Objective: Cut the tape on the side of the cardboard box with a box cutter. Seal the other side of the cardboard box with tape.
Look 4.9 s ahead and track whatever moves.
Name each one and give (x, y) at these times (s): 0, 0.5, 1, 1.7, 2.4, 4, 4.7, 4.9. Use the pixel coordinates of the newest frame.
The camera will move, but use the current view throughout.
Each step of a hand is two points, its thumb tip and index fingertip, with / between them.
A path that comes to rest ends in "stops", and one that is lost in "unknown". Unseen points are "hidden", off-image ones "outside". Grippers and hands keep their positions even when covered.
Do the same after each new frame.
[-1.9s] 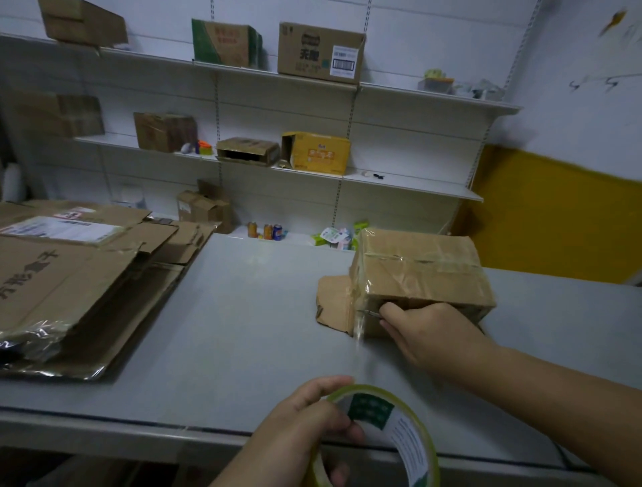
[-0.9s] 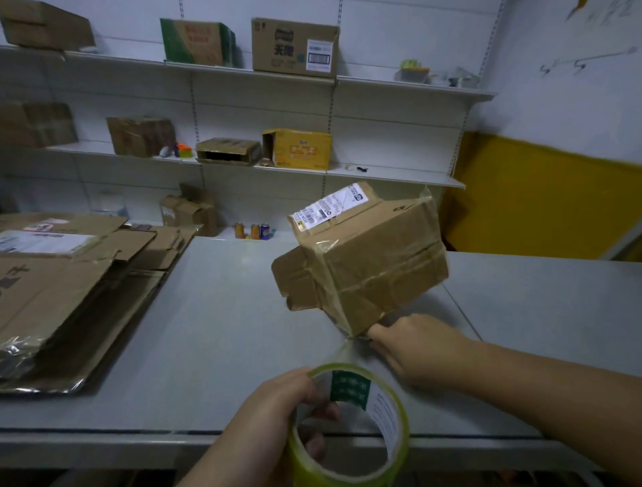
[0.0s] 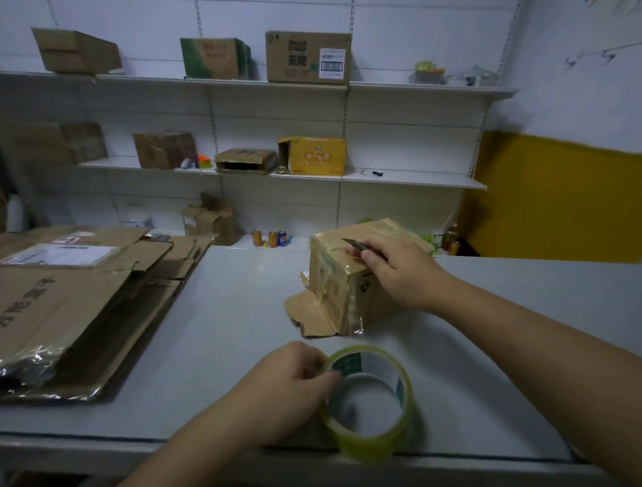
small taped cardboard box: (367, 275) (368, 272) (372, 271) (372, 272) (372, 274) (345, 319) (357, 318) (357, 318)
yellow-green roll of clear tape: (367, 402) (375, 389) (375, 389) (370, 374) (373, 382) (424, 249) (389, 241) (398, 269)
slim metal box cutter: (369, 251) (410, 233) (369, 302) (389, 315) (441, 329) (489, 346) stops
left hand: (344, 358)/(342, 367) (378, 334)/(359, 244) (374, 340)/(346, 244) (360, 340)/(356, 250) (366, 289)/(360, 251) (295, 230)/(305, 242) (342, 207)/(330, 172) (375, 219)/(384, 185)
right hand: (360, 246)/(351, 252) (402, 239)/(389, 235) (373, 304)/(362, 302) (385, 316)/(386, 316) (439, 323)/(432, 319) (413, 227)/(392, 232) (373, 207)/(369, 220) (378, 221)/(379, 235)

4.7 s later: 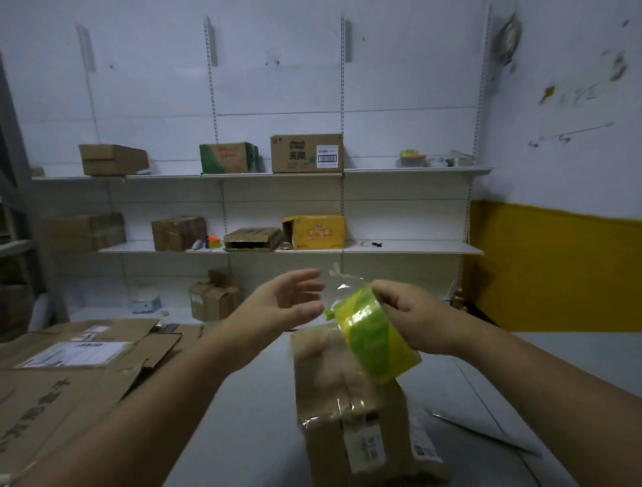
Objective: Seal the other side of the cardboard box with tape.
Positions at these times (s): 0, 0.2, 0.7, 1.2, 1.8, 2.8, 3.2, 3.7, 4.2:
small taped cardboard box: (353, 412) (353, 412) (353, 412) (353, 412) (353, 412) (353, 412) (359, 403) (363, 399) (350, 399)
yellow-green roll of clear tape: (376, 333) (383, 368) (424, 441) (467, 447) (498, 465) (484, 389) (445, 399) (446, 399) (470, 415)
left hand: (330, 309)/(321, 274) (350, 332)/(359, 299) (342, 377)/(349, 379) (267, 428)/(280, 408) (295, 425)/(293, 429) (284, 415)/(289, 426) (311, 411)/(311, 411) (305, 440)/(304, 345) (391, 416)/(382, 347)
right hand: (359, 304)/(357, 315) (361, 321)/(362, 336) (406, 401)/(381, 383) (473, 438)/(416, 410) (469, 475)/(443, 467) (485, 371)/(459, 376) (437, 375)/(406, 390) (429, 375)/(408, 387) (481, 399)/(470, 412)

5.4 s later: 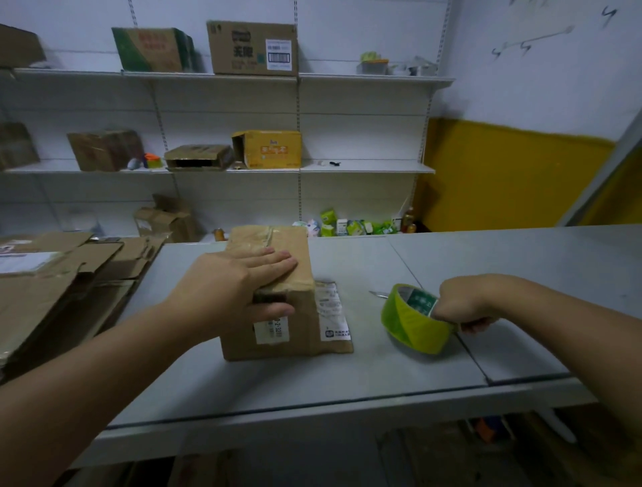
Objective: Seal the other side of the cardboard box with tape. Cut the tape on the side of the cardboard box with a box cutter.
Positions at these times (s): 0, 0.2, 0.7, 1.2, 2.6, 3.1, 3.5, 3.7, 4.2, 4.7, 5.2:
small taped cardboard box: (271, 293) (263, 294) (263, 291) (269, 280) (269, 280) (286, 253) (277, 256) (276, 255) (292, 255) (294, 256) (274, 260)
yellow-green roll of clear tape: (417, 319) (387, 317) (369, 319) (369, 319) (329, 327) (316, 337) (327, 373) (318, 376) (317, 377) stops
slim metal box cutter: (383, 295) (383, 295) (383, 295) hidden (270, 206) (269, 241) (275, 247) (275, 243) (285, 283) (288, 283) (277, 260)
left hand: (296, 298)/(293, 263) (265, 268)/(264, 220) (214, 261)/(234, 244) (228, 249)/(245, 234) (307, 299)/(267, 286) (305, 313)/(304, 312) (285, 304)/(301, 305) (278, 296)/(296, 305) (278, 299)/(295, 312) (275, 303)/(289, 315) (276, 302)/(290, 315)
right hand: (439, 317)/(450, 324) (414, 298)/(442, 313) (286, 238)/(264, 262) (380, 267)/(370, 268) (296, 223)/(278, 216) (282, 245)/(272, 247) (288, 252)/(288, 256) (291, 250)/(288, 251) (319, 296)/(306, 287) (319, 291)/(291, 277) (298, 267)/(291, 267)

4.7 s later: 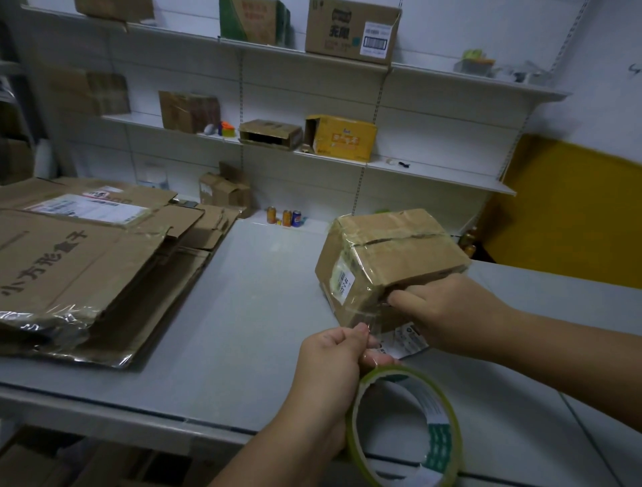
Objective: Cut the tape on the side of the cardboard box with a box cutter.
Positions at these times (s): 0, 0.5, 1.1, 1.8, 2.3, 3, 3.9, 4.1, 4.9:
small taped cardboard box: (387, 269) (368, 269) (368, 269) (367, 270) (379, 262) (379, 262) (385, 264) (386, 262) (373, 254)
yellow-green roll of clear tape: (404, 430) (405, 433) (409, 440) (405, 447) (379, 377) (431, 397) (440, 399) stops
slim metal box cutter: (389, 304) (396, 281) (370, 310) (332, 262) (413, 237) (463, 413) (415, 242) (419, 237) (450, 331)
left hand: (366, 322)/(383, 342) (367, 321)/(383, 343) (376, 333)/(393, 355) (369, 326)/(387, 353) (356, 322)/(338, 303) (369, 339)/(351, 360) (404, 270)/(408, 249) (417, 256)/(416, 229) (407, 271)/(417, 228)
right hand: (408, 315)/(384, 294) (404, 288)/(389, 283) (387, 326)/(384, 315) (321, 256)/(326, 250) (379, 237)/(380, 234) (454, 441)/(471, 429) (407, 228)/(396, 242) (411, 223)/(395, 234) (465, 325)/(467, 332)

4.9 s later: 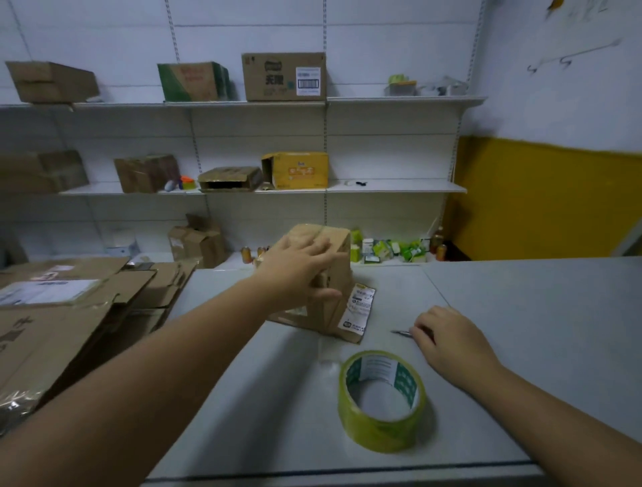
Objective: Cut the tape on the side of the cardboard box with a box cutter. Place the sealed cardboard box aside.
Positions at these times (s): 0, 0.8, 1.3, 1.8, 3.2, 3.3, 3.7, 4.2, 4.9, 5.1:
small taped cardboard box: (311, 279) (297, 260) (295, 264) (288, 271) (542, 235) (594, 236) outside outside outside outside
slim metal box cutter: (409, 334) (428, 338) stops
left hand: (343, 288)/(348, 247) (222, 250)/(254, 260) (285, 273)/(293, 257) (240, 262)/(266, 278) (508, 292)/(446, 171) (544, 264)/(483, 197) outside outside outside (536, 254)/(526, 231)
right hand: (411, 326)/(416, 332) (331, 226)/(314, 239) (292, 263)/(326, 230) (360, 226)/(366, 199) outside/(506, 213) outside/(576, 208) outside outside outside (574, 293)/(578, 263)

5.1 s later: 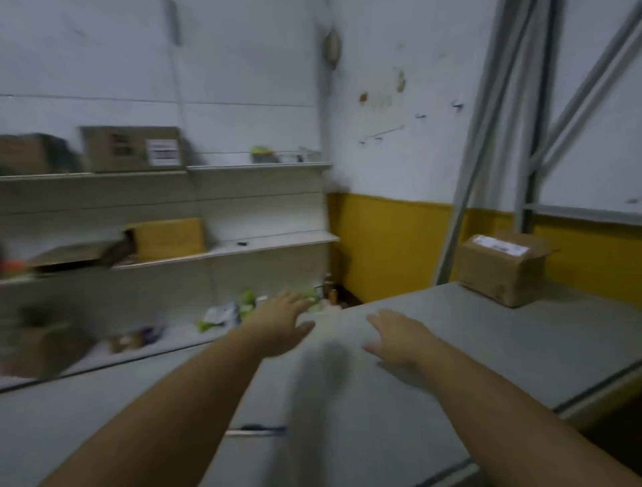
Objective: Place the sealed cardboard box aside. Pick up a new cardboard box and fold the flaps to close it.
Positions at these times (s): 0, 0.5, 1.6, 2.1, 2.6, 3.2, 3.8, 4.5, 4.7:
left hand: (317, 316)/(315, 292) outside outside outside outside outside outside outside outside
right hand: (360, 342)/(367, 311) outside outside outside outside outside outside outside outside

